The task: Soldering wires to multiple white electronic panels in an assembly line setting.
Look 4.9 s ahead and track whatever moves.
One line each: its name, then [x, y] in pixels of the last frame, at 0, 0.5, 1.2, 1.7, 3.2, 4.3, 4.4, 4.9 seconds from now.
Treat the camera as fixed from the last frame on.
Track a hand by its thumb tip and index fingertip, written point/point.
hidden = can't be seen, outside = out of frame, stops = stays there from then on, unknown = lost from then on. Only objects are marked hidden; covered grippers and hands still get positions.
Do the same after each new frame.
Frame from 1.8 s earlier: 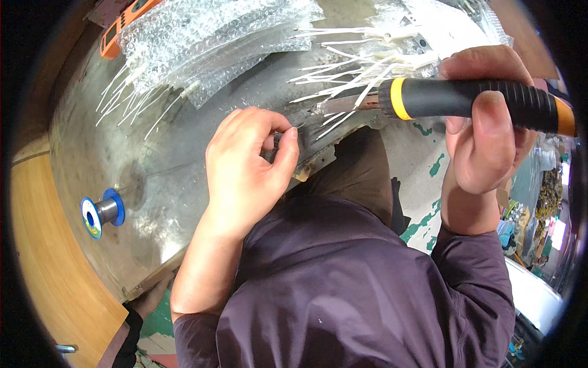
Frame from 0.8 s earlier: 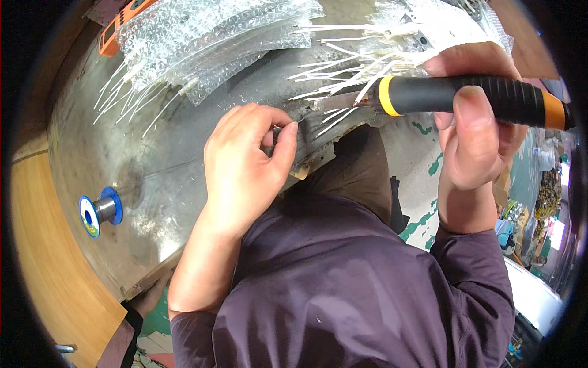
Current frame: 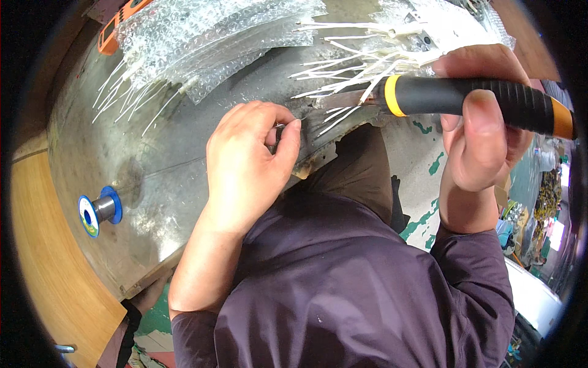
black and yellow soldering iron: [438, 96] [452, 97] [473, 106] [466, 106] [452, 109] [455, 115] [453, 118] [442, 118]
left hand: [287, 125]/[283, 124] [287, 129]/[281, 128] [301, 137]/[294, 140] [302, 135]/[294, 136] [302, 138]/[295, 138] [297, 145]/[292, 142] stops
right hand: [479, 103]/[452, 55] [505, 107]/[469, 57] [541, 137]/[495, 76] [539, 132]/[492, 69] [512, 118]/[476, 71] [519, 116]/[481, 61] [513, 129]/[472, 76] [486, 120]/[449, 78]

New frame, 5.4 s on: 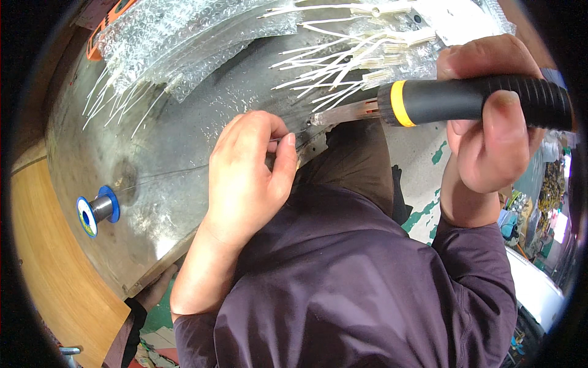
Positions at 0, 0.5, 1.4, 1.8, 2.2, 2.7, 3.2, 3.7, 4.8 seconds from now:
black and yellow soldering iron: [443, 100] [451, 98] [435, 89] [445, 101] [462, 109] [515, 111] [546, 115] hidden hidden
left hand: [285, 141]/[279, 140] [281, 144]/[273, 143] [283, 144]/[275, 149] [286, 140]/[279, 145] [288, 144]/[281, 148] [236, 165]/[230, 163] [148, 197]/[150, 202] [154, 200]/[155, 206] [185, 202]/[176, 201]
right hand: [502, 107]/[455, 56] [519, 103]/[467, 47] [417, 48]/[411, 38] [441, 84]/[436, 55] [472, 98]/[447, 55] [537, 99]/[489, 63] unknown

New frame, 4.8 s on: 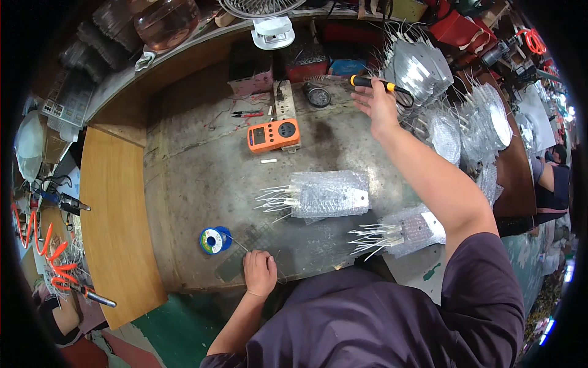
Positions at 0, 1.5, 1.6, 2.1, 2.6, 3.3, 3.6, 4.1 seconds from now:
black and yellow soldering iron: [362, 82] [345, 68] stops
blue spool of solder wire: [216, 240] [217, 240] [206, 238] [199, 203] [246, 193] [245, 184] [239, 176] [246, 141]
left hand: [271, 259]/[268, 256] [220, 244]/[202, 229] [209, 239]/[190, 231] [216, 199]/[179, 190] [255, 196]/[228, 184] [238, 181]/[228, 178] [214, 180]/[230, 170] [247, 142]/[233, 137]
right hand: [374, 79]/[366, 81] [328, 109]/[324, 117] [312, 131]/[308, 137] [252, 202]/[254, 210] [292, 188]/[290, 185] [280, 182]/[278, 175] [272, 178]/[272, 173] [318, 160]/[314, 151]

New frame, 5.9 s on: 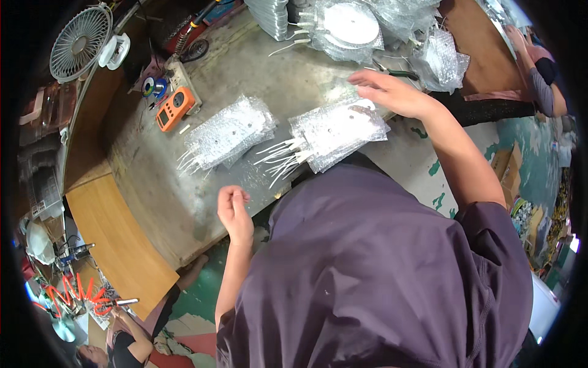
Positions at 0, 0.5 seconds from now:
left hand: [239, 194]/[241, 192] [337, 169]/[348, 163]
right hand: [361, 88]/[352, 82] [330, 137]/[323, 131]

